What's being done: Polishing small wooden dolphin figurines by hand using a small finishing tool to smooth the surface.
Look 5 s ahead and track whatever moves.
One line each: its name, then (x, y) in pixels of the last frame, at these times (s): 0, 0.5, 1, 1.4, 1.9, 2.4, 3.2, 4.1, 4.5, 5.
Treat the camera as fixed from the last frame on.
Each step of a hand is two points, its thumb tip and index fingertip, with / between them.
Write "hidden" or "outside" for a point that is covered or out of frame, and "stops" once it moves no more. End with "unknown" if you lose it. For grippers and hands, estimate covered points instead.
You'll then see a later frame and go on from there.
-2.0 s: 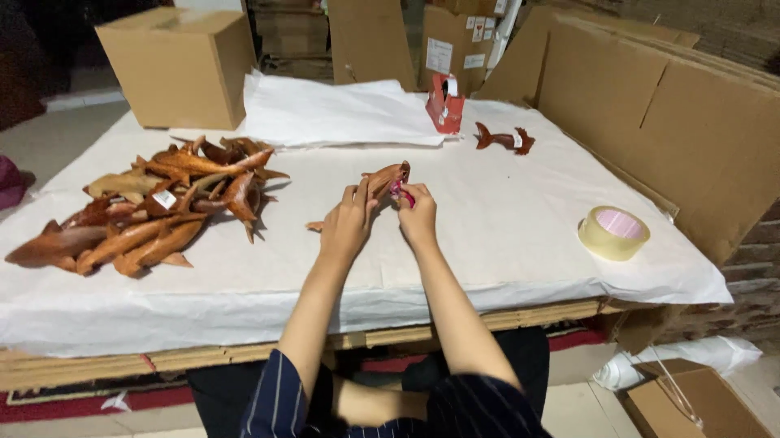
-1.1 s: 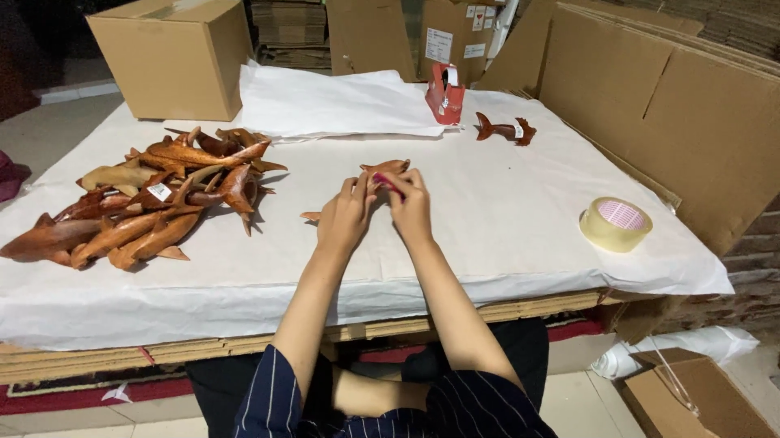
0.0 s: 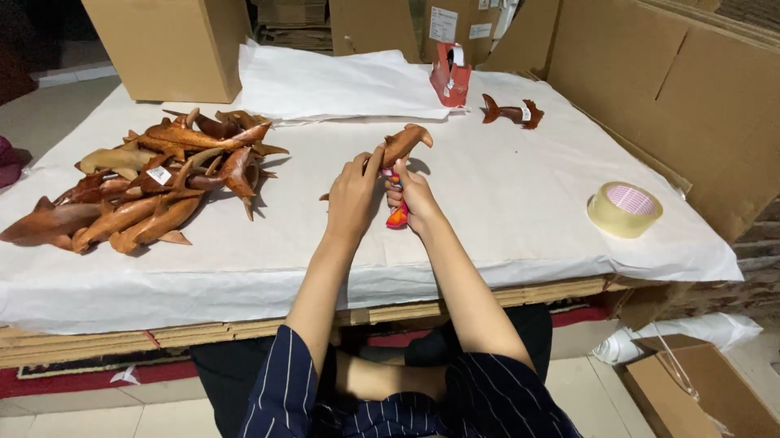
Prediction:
wooden hammerhead shark figurine: (383, 156) (358, 139) (380, 142) (376, 141) (389, 152) (383, 153) (371, 147) (385, 149) (388, 153) (406, 160)
pink and orange polishing cloth: (396, 201) (417, 180) (399, 154) (399, 166) (414, 179) (390, 181) (378, 193) (398, 194) (416, 169) (429, 168)
left hand: (379, 177)/(380, 148) (357, 161)/(346, 130) (375, 166)/(366, 131) (374, 165)/(364, 129) (380, 173)/(377, 135) (376, 173)/(370, 136) (368, 168)/(357, 133) (381, 171)/(372, 138) (383, 174)/(377, 143) (390, 184)/(389, 159)
right hand: (396, 157)/(393, 178) (437, 157)/(419, 162) (386, 162)/(393, 143) (393, 170)/(399, 152) (436, 162)/(430, 154) (386, 169)/(400, 145) (370, 184)/(365, 181) (402, 177)/(396, 175) (423, 162)/(418, 156) (434, 159)/(430, 155)

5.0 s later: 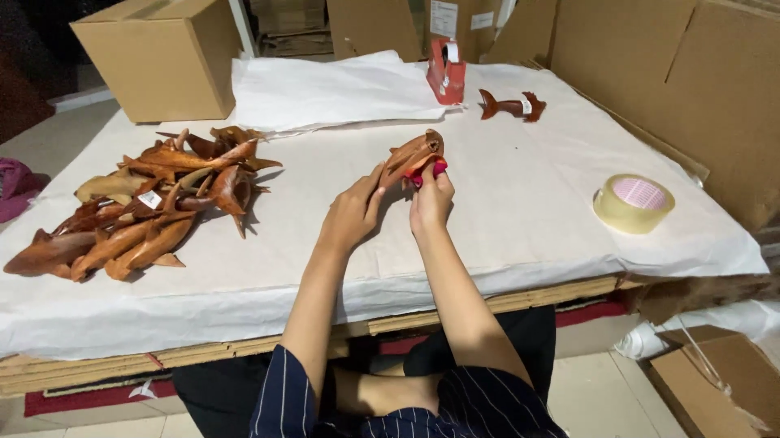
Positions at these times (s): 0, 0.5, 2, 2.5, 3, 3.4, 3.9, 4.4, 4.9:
wooden hammerhead shark figurine: (399, 164) (382, 149) (395, 168) (384, 160) (358, 144) (395, 155) (391, 177) (349, 188) (356, 190)
pink and orange polishing cloth: (427, 169) (390, 176) (435, 169) (398, 176) (392, 177) (410, 173) (411, 179) (384, 196) (376, 186)
left hand: (383, 189)/(382, 164) (368, 180)/(362, 153) (385, 190)/(381, 165) (374, 184)/(368, 158) (356, 171)/(341, 146) (382, 182)/(377, 159) (334, 152)/(351, 152) (330, 151)/(335, 153) (338, 152)/(358, 160)
right hand: (430, 160)/(427, 156) (392, 157)/(389, 173) (435, 169)/(437, 167) (400, 159)/(396, 177) (399, 162)/(392, 168) (409, 162)/(403, 164) (403, 184)/(401, 182) (374, 186)/(373, 187) (375, 177)/(373, 166)

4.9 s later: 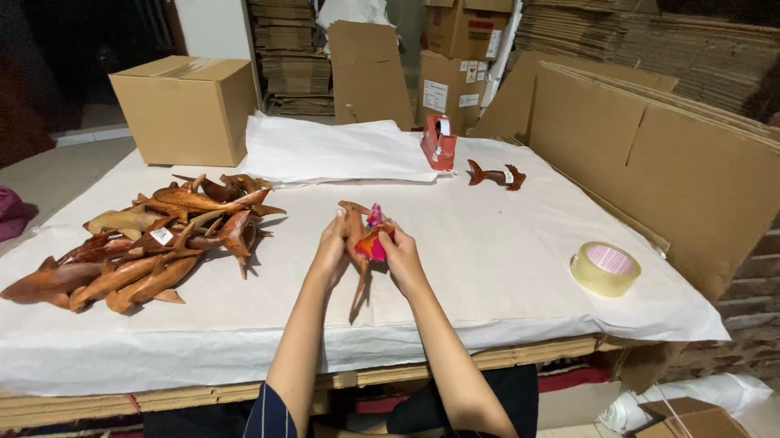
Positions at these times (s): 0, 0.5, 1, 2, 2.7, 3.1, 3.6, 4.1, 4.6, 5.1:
wooden hammerhead shark figurine: (356, 241) (358, 248) (354, 247) (347, 231) (346, 202) (382, 221) (380, 220) stops
pink and orange polishing cloth: (374, 238) (365, 234) (370, 238) (369, 254) (407, 227) (409, 232) (413, 238) stops
left hand: (343, 206)/(360, 214) (336, 206)/(351, 227) (325, 209)/(339, 227) (323, 203)/(327, 202) (358, 214)/(342, 197) (382, 234)/(384, 210) (381, 234)/(383, 208) (377, 235)/(384, 213) stops
right hand: (375, 231)/(372, 220) (368, 241)/(356, 231) (364, 245)/(359, 236) (359, 250)/(355, 260) (410, 222)/(403, 219) (421, 218)/(413, 209) (421, 209)/(411, 212) (417, 210)/(414, 217) (412, 206)/(411, 216) (420, 212)/(412, 212)

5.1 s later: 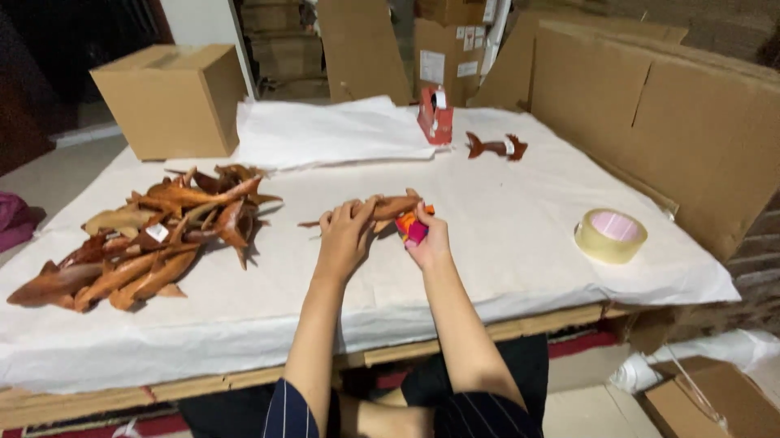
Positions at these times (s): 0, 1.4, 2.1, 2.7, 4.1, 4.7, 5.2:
wooden hammerhead shark figurine: (374, 211) (367, 221) (358, 227) (366, 224) (364, 219) (372, 215) (366, 211)
left hand: (375, 224)/(377, 198) (381, 232)/(374, 207) (360, 211)/(366, 217) (385, 227)/(373, 209) (382, 225)/(369, 203) (390, 232)/(380, 200) (365, 227)/(359, 197)
right hand: (417, 195)/(409, 194) (400, 201)/(395, 217) (409, 197)/(391, 209) (391, 206)/(391, 218) (414, 201)/(401, 208) (432, 192)/(408, 194) (397, 204)/(395, 215)

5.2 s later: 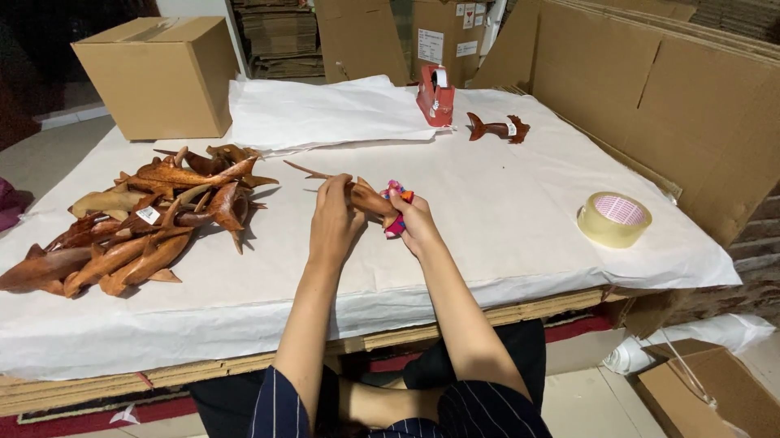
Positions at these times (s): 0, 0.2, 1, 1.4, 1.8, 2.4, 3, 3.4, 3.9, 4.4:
pink and orange polishing cloth: (397, 209) (397, 209) (386, 193) (348, 214) (363, 206) (351, 218) (359, 218) (368, 201) (381, 196) (404, 193)
left hand: (356, 211)/(349, 179) (360, 213)/(351, 178) (383, 218)/(365, 186) (365, 213)/(357, 184) (377, 217)/(366, 200) (367, 205)/(363, 185) (369, 218)/(365, 191) (382, 214)/(368, 193) (366, 196)/(346, 172) (367, 199)/(352, 180)
right hand: (389, 188)/(388, 199) (397, 177)/(387, 194) (384, 196)/(381, 181) (350, 222)/(341, 206) (359, 211)/(356, 194) (346, 226)/(343, 214) (364, 222)/(350, 216) (371, 206)/(361, 194) (383, 197)/(371, 182) (406, 200)/(405, 185)

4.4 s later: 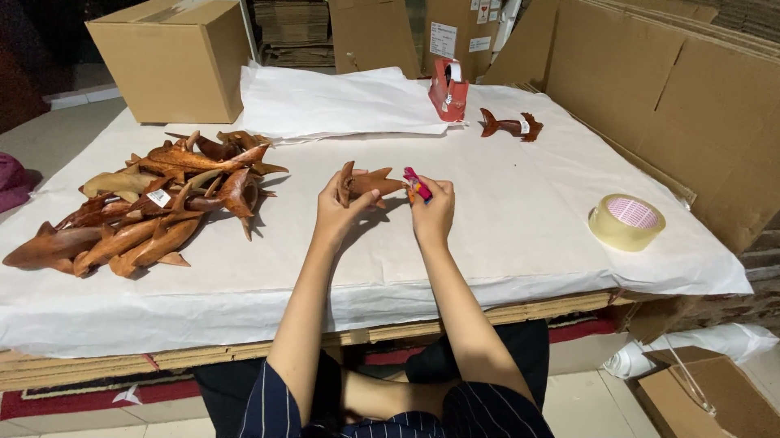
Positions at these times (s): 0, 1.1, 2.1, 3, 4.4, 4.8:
wooden hammerhead shark figurine: (372, 185) (340, 177) (340, 175) (329, 177) (351, 181) (342, 177)
pink and orange polishing cloth: (416, 186) (384, 190) (390, 201) (384, 188) (393, 201) (379, 203)
left hand: (379, 190)/(365, 171) (335, 168)/(332, 177) (347, 165)/(325, 162) (334, 167)/(322, 167) (369, 191)/(341, 157) (369, 190)/(337, 168)
right hand: (417, 193)/(417, 179) (388, 198)/(388, 189) (384, 189)/(383, 180) (388, 194)/(384, 181) (395, 200)/(396, 198) (382, 212)/(378, 198)

